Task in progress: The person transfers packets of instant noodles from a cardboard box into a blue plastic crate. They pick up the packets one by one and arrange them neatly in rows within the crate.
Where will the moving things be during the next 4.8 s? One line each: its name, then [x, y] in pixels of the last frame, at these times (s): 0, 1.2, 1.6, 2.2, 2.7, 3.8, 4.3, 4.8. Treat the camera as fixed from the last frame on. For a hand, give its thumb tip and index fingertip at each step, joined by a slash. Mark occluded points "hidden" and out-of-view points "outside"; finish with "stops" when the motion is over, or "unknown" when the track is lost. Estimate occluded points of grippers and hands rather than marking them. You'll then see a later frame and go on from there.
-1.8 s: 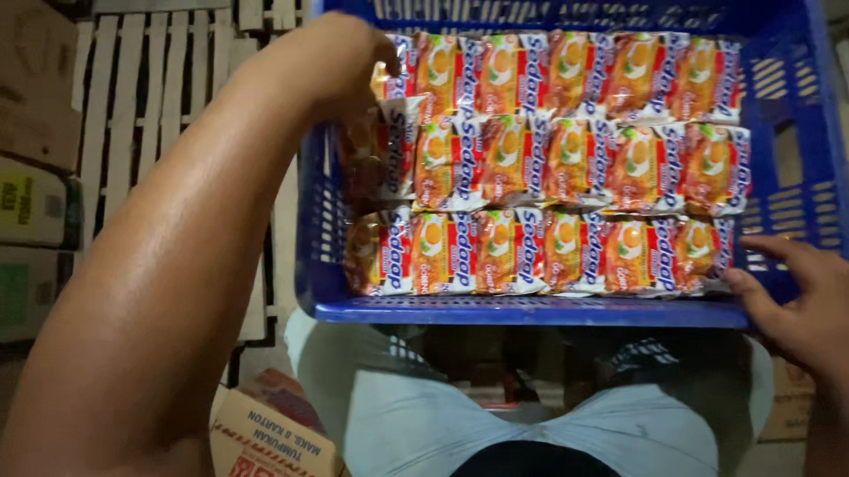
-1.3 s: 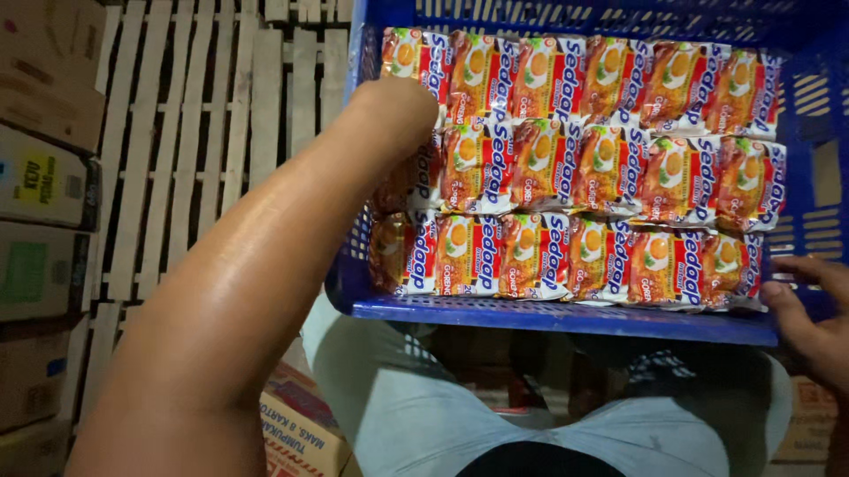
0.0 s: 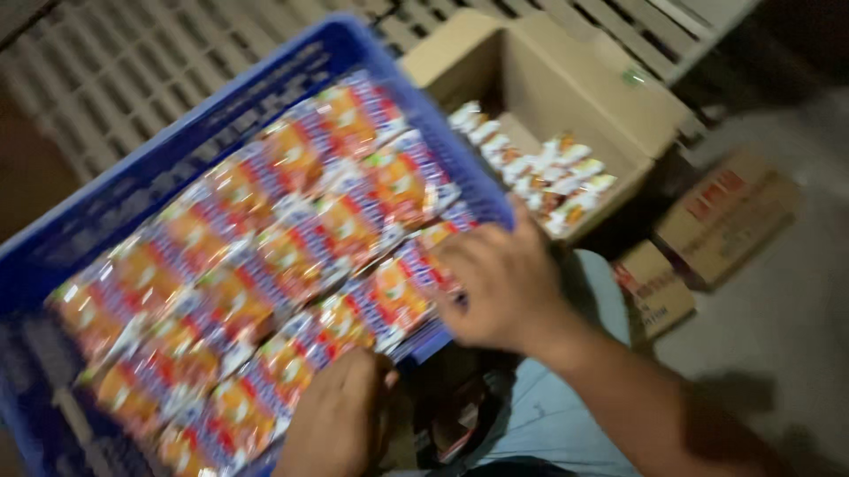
blue plastic crate: [259, 278] hidden hidden [309, 217] [232, 293] [270, 235] [294, 216] [297, 211]
Mie Sedaap noodle packet: hidden [545, 166] [541, 144] [598, 145] [373, 348] [454, 260] [459, 252] [465, 245]
right hand: [431, 292]/[436, 265] [561, 158]/[556, 163] [554, 151]/[556, 148] [643, 186]/[661, 122] [401, 420]/[420, 349] [517, 220]/[497, 182] [526, 211]/[507, 187] [519, 210]/[502, 192]

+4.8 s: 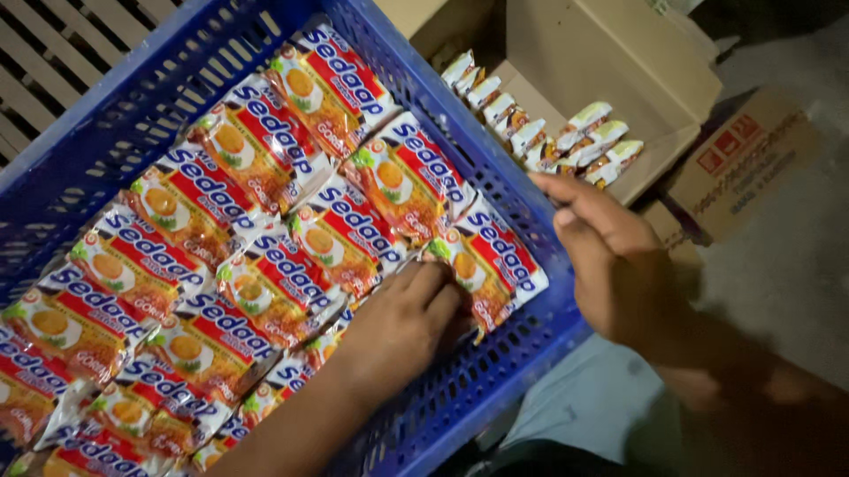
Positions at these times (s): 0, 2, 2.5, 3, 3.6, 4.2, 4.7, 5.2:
blue plastic crate: [265, 245] hidden hidden [246, 284] outside [232, 448] [226, 366] [240, 326]
Mie Sedaap noodle packet: hidden hidden hidden [622, 127] [387, 362] [348, 407] [290, 393] [422, 308]
right hand: [567, 225]/[536, 194] [559, 140]/[551, 144] [573, 128]/[571, 126] [718, 203]/[742, 129] outside/[412, 426] [525, 253]/[557, 182] [539, 228]/[533, 176] [542, 226]/[519, 192]

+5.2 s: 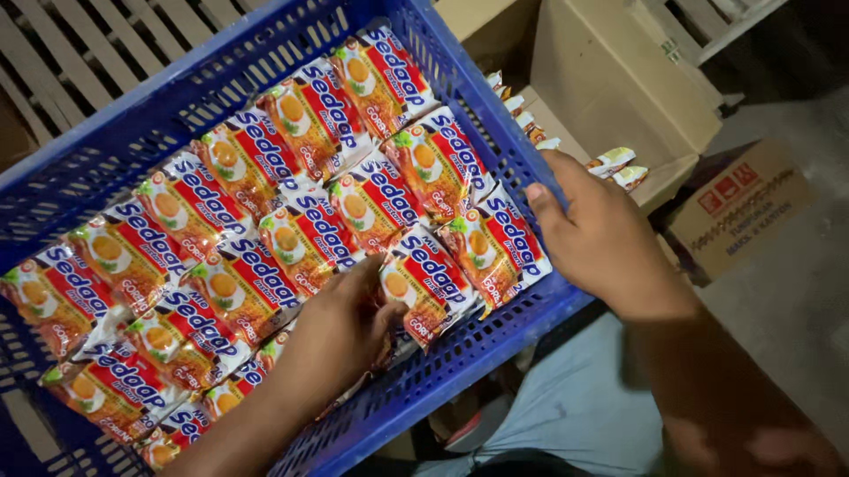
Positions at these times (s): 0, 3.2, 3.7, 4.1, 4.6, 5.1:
blue plastic crate: [285, 238] hidden hidden hidden [253, 348] [259, 308]
Mie Sedaap noodle packet: hidden hidden [604, 138] [642, 97] [382, 337] [333, 361]
right hand: [540, 196]/[523, 171] [591, 185]/[572, 178] [616, 157]/[611, 143] [669, 127]/[682, 84] [427, 398]/[428, 296] [524, 230]/[548, 162]

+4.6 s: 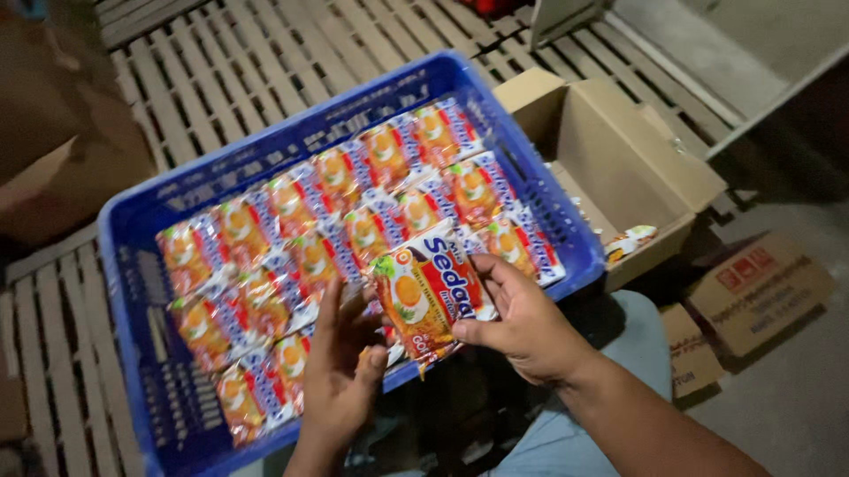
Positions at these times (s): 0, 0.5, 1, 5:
blue plastic crate: [348, 265] [346, 257] [344, 241] [326, 242]
Mie Sedaap noodle packet: [427, 291] [388, 308] [410, 304] [366, 345]
left hand: [383, 354]/[341, 285] [364, 326]/[343, 291] [397, 313]/[382, 286] [372, 426]/[378, 392]
right hand: [457, 336]/[464, 272] [539, 225]/[558, 183] [547, 218]/[562, 172] [584, 286]/[579, 224]

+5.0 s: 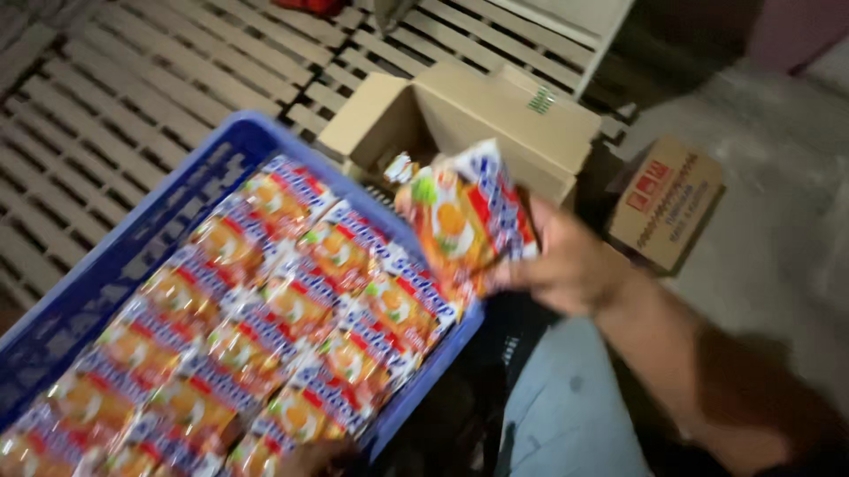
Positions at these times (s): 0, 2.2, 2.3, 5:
blue plastic crate: [232, 325] [303, 350] [285, 358] hidden
Mie Sedaap noodle packet: [471, 219] [281, 476] [272, 476] hidden
left hand: outside/[357, 446] outside outside/[243, 476] unknown
right hand: [492, 290]/[468, 220] [493, 261]/[493, 262] [462, 260]/[459, 264] [381, 158]/[385, 156]

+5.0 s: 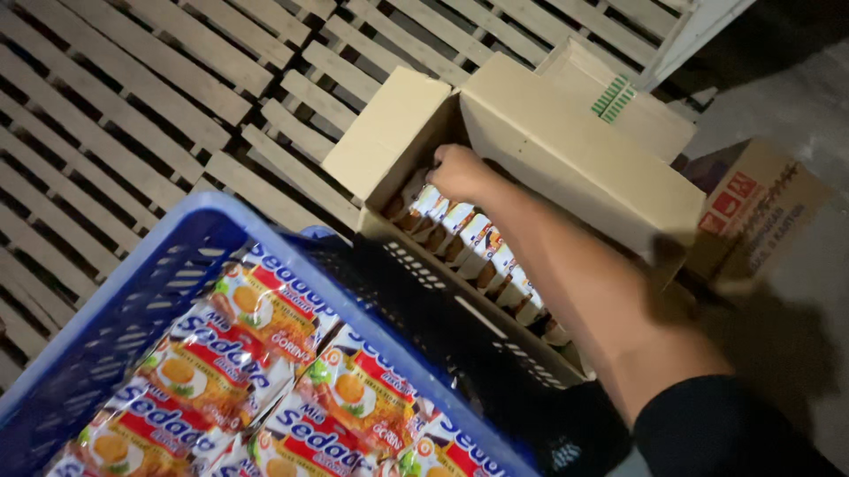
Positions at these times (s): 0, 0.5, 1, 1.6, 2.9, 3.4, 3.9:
blue plastic crate: hidden hidden hidden outside hidden hidden [317, 339]
Mie Sedaap noodle packet: [427, 192] [469, 184] outside outside outside outside outside
right hand: [429, 190]/[432, 182] [516, 184]/[520, 178] outside outside unknown

